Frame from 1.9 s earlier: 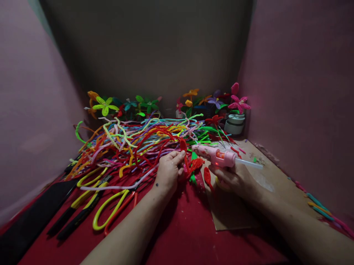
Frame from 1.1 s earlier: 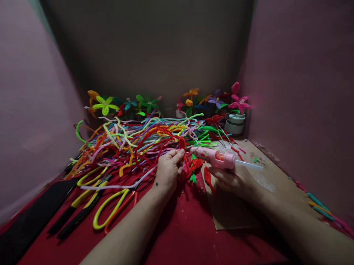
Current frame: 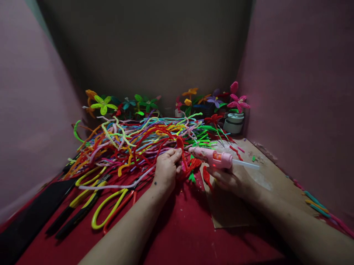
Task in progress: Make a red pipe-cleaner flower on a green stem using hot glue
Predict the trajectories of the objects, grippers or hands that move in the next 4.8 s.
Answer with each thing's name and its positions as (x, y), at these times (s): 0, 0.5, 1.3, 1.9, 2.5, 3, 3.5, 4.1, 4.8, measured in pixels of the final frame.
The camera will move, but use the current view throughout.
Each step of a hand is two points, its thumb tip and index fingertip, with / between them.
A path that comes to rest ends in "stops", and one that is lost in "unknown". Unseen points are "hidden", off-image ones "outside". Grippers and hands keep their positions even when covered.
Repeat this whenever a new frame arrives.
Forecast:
pink hot glue gun: (217, 158) (217, 158) (217, 158) (220, 155) (218, 157) (221, 155) (221, 155) (221, 155) (238, 147)
red pipe-cleaner petal: (180, 144) (181, 144) (181, 144) (183, 145) (182, 145) (185, 146) (187, 148) (185, 147) (180, 142)
right hand: (207, 169)/(195, 149) (208, 169)/(196, 149) (208, 169)/(196, 150) (210, 165)/(199, 146) (208, 167)/(197, 147) (210, 163)/(200, 145) (209, 163)/(199, 145) (209, 164)/(199, 146) (233, 153)/(224, 144)

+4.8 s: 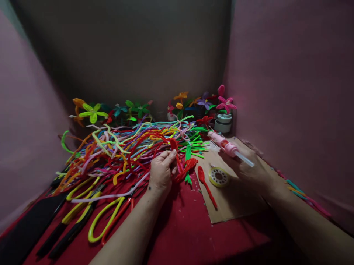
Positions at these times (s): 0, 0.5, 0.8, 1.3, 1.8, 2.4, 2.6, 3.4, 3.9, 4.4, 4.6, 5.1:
pink hot glue gun: (227, 146) (254, 172) (258, 173) (263, 177) stops
red pipe-cleaner petal: (174, 146) (176, 146) (178, 148) (177, 147) (188, 151) (192, 154) stops
red pipe-cleaner petal: (201, 175) (201, 175) (201, 175) (202, 163) (204, 149) (200, 153) (200, 154) (198, 155) stops
left hand: (178, 151)/(175, 159) (182, 153)/(178, 161) (184, 154)/(178, 163) (183, 153)/(178, 163) (191, 157)/(184, 169) (195, 161)/(190, 172) (194, 161)/(190, 172) (196, 162)/(192, 174) (197, 163)/(191, 175) (198, 163)/(192, 175) (198, 163)/(193, 175) (204, 165)/(202, 168)
right hand: (223, 152)/(215, 145) (262, 175)/(255, 158) (244, 168)/(239, 164) (201, 170)/(200, 173) (203, 147)/(207, 148) (202, 154)/(203, 155) (202, 155)/(202, 155) (200, 155)/(201, 156) stops

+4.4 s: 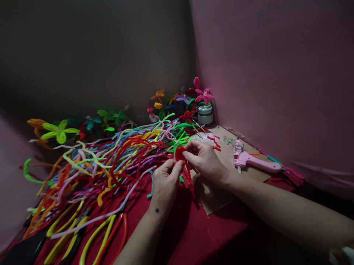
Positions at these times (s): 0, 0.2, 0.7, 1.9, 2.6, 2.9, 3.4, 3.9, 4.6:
left hand: (184, 161)/(180, 175) (184, 161)/(181, 174) (189, 163)/(189, 166) (184, 162)/(181, 166) (181, 162)/(178, 161) (167, 150)/(165, 148) (177, 153)/(175, 145) (177, 155)/(177, 154) (173, 156)/(174, 156)
right hand: (184, 153)/(185, 154) (183, 153)/(185, 154) (182, 152)/(184, 154) (182, 160)/(184, 162) (182, 162)/(181, 161) (183, 160)/(182, 162) (186, 156)/(184, 161) (185, 158)/(182, 166) (179, 160)/(177, 166)

